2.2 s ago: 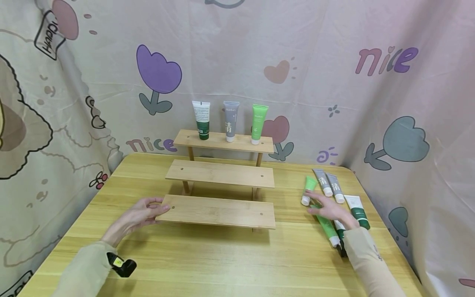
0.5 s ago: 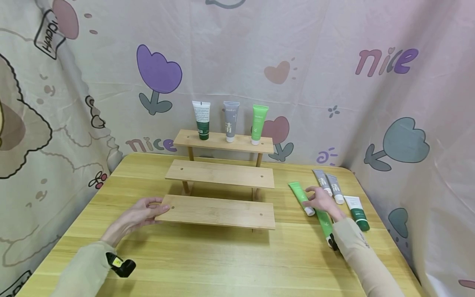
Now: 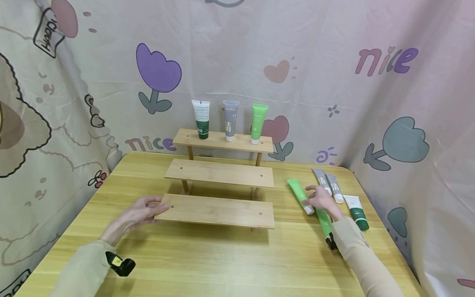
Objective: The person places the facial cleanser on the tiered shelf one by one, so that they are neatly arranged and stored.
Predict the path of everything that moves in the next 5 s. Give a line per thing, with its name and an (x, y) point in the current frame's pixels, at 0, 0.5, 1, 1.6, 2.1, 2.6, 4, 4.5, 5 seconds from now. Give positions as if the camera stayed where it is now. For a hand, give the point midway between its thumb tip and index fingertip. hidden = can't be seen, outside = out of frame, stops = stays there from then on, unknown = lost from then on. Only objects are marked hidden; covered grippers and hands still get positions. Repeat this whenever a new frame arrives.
light green cleanser tube: (300, 196) (299, 188) (298, 176) (288, 161) (270, 154) (249, 152) (212, 149) (203, 150) (199, 151)
right hand: (302, 198) (300, 194) (296, 184) (284, 171) (265, 162) (242, 161) (202, 156) (194, 157) (190, 158)

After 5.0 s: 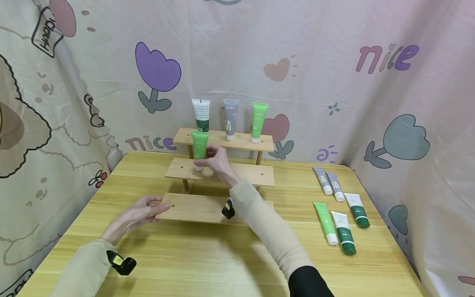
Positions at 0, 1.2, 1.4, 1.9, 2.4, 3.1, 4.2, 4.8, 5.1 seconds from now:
right hand: (190, 157) (188, 157) (188, 157) (205, 159) (262, 177) (315, 204) (319, 217) (313, 218) (314, 219)

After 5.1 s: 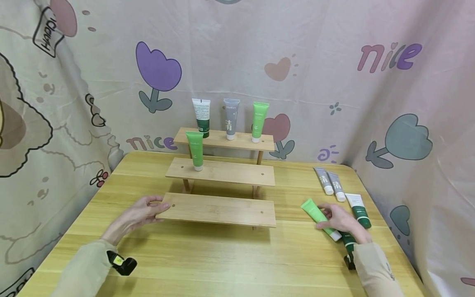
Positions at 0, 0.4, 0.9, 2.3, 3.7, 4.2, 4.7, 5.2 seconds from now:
light green cleanser tube: (320, 219) (321, 218) (318, 208) (298, 170) (258, 151) (247, 151) (238, 150) (231, 151)
right hand: (314, 219) (314, 220) (311, 210) (294, 170) (252, 153) (240, 151) (231, 152) (225, 153)

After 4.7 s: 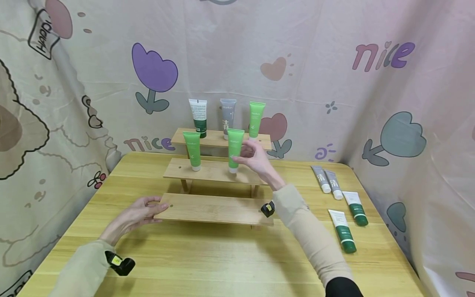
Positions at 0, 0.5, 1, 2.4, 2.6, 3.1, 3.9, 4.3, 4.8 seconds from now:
light green cleanser tube: (235, 150) (228, 151) (225, 153) stops
right hand: (228, 152) (222, 153) (219, 155) (216, 155) (216, 155) (231, 158) (305, 175) (311, 183) (309, 185)

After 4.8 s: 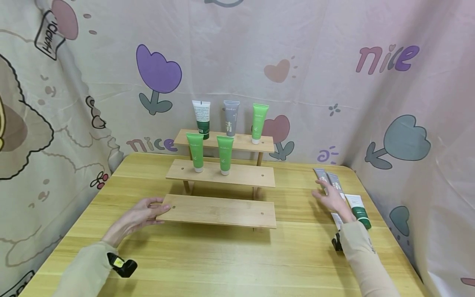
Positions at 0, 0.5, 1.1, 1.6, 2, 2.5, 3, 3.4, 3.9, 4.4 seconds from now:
gray cleanser tube: (323, 180) (323, 180) (323, 181) (322, 183) (316, 185) (311, 192) (308, 195) (307, 195) (303, 193) (301, 192)
right hand: (312, 188) (313, 189) (317, 191) (316, 193) (315, 196) (313, 200) (309, 200) (306, 197) (302, 195) (298, 195)

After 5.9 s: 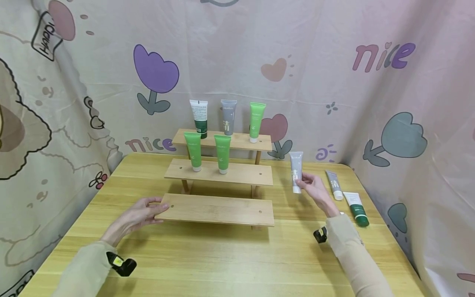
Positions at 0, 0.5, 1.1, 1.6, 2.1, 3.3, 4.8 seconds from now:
gray cleanser tube: (296, 172) (293, 164) (282, 158) (271, 157) (260, 155) (255, 157) (255, 157)
right hand: (294, 179) (288, 171) (276, 165) (264, 164) (254, 162) (250, 164) (274, 176)

